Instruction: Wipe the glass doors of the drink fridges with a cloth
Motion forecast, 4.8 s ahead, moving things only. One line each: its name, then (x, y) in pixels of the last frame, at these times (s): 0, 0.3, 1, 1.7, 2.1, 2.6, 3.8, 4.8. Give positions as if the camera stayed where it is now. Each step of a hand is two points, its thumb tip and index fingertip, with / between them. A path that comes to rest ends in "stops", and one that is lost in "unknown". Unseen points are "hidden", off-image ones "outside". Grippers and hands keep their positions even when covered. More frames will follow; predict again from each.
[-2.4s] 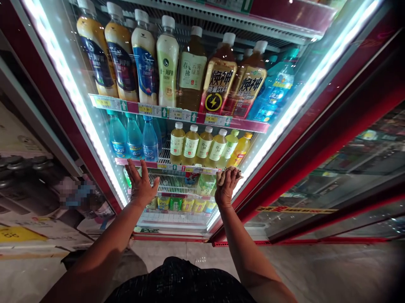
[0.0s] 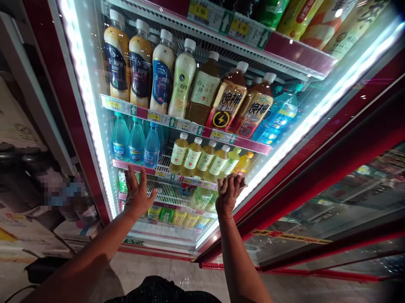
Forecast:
brown cleaning cloth: (232, 181) (215, 179) (195, 176) (183, 174) (174, 171) (164, 169) (141, 161) (117, 160)
left hand: (156, 187)/(142, 168) (153, 189)/(143, 169) (147, 191)/(143, 171) (143, 194)/(142, 174) (133, 189)/(128, 170) (126, 190)/(122, 170) (116, 192)/(114, 172) (106, 192)/(103, 172)
right hand: (222, 187)/(228, 178) (211, 186)/(210, 176) (192, 186)/(187, 174) (180, 181)/(175, 170) (170, 179)/(165, 167) (158, 177)/(151, 168) (134, 171)/(127, 161) (112, 170)/(101, 160)

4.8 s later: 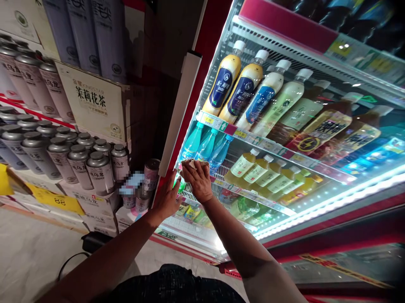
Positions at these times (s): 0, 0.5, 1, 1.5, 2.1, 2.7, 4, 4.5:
brown cleaning cloth: (195, 167) (190, 164) (197, 151) (197, 151) (210, 146) (213, 156) (251, 182) (270, 184)
left hand: (179, 194)/(182, 176) (177, 195)/(179, 178) (179, 195)/(181, 177) (185, 189)/(185, 169) (188, 186)/(188, 166) (191, 184)/(192, 164) (197, 182)/(189, 162) (200, 183)/(187, 161)
right hand: (190, 176)/(183, 166) (184, 172)/(176, 163) (189, 162)/(182, 149) (191, 161)/(183, 147) (199, 158)/(195, 144) (206, 167)/(200, 154) (245, 187)/(243, 176) (259, 191)/(258, 179)

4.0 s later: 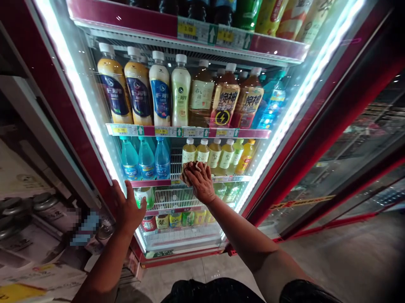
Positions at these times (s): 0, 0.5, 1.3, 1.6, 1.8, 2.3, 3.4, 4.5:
brown cleaning cloth: (195, 171) (211, 165) (232, 165) (246, 164) (243, 166) (254, 170) (267, 158) (257, 150)
left hand: (145, 196)/(127, 180) (150, 195)/(125, 180) (158, 192)/(131, 182) (159, 191)/(131, 182) (160, 191)/(131, 183) (163, 190)/(131, 183) (160, 190)/(131, 182) (156, 195)/(134, 182)
right hand: (192, 178)/(185, 170) (206, 176)/(199, 166) (225, 174)/(223, 163) (236, 172)/(240, 160) (235, 174)/(245, 163) (244, 176)/(253, 166) (254, 163)/(265, 153) (246, 158)/(256, 145)

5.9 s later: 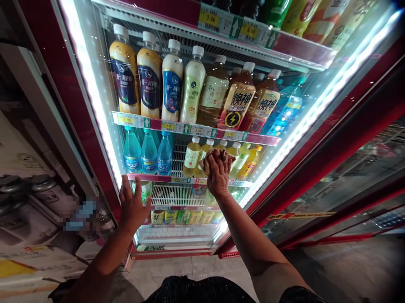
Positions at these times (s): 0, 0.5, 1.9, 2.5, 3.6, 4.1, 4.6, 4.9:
brown cleaning cloth: (218, 160) (219, 149) (170, 157) (160, 147) (123, 144) (114, 138) (123, 121) (136, 127)
left hand: (149, 194)/(137, 176) (148, 195)/(137, 177) (128, 195)/(135, 179) (127, 196)/(134, 180) (128, 199)/(130, 179) (128, 194)/(121, 173) stops
right hand: (210, 166)/(211, 154) (209, 159)/(213, 145) (165, 167)/(155, 154) (153, 159)/(146, 146) (120, 158)/(103, 146) (110, 149)/(91, 139) (121, 140)/(98, 124) (132, 145)/(114, 128)

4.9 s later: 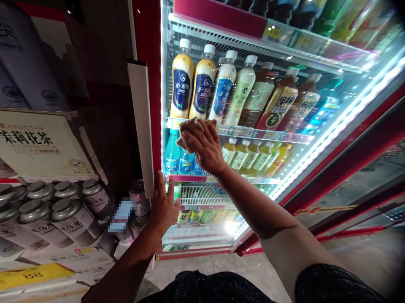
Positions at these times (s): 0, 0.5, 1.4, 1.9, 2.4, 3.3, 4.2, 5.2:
brown cleaning cloth: (197, 131) (212, 135) (232, 149) (260, 139) (266, 147) (285, 149) (315, 154) (328, 147)
left hand: (176, 196)/(172, 175) (176, 195)/(173, 174) (183, 191)/(173, 174) (186, 189)/(172, 174) (189, 187)/(169, 175) (201, 182)/(172, 170) (203, 180)/(177, 169) (205, 179)/(177, 171)
right hand: (190, 148)/(179, 133) (206, 149)/(198, 134) (226, 159)/(221, 147) (247, 154)/(246, 139) (256, 156)/(255, 144) (272, 158)/(275, 145) (299, 159)/(318, 148) (311, 152)/(328, 138)

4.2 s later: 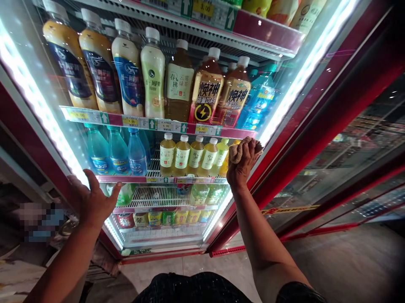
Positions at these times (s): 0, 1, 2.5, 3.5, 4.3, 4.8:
brown cleaning cloth: (245, 151) (257, 143) (210, 132) (176, 131) (149, 121) (138, 124)
left hand: (121, 182)/(85, 169) (124, 180)/(87, 171) (122, 194)/(97, 175) (117, 200)/(100, 178) (109, 201)/(102, 177) (105, 200)/(103, 179)
right hand: (233, 157)/(245, 144) (244, 149)/(256, 133) (197, 141)/(205, 120) (164, 140)/(172, 120) (137, 134)/(144, 111) (130, 136)/(123, 112)

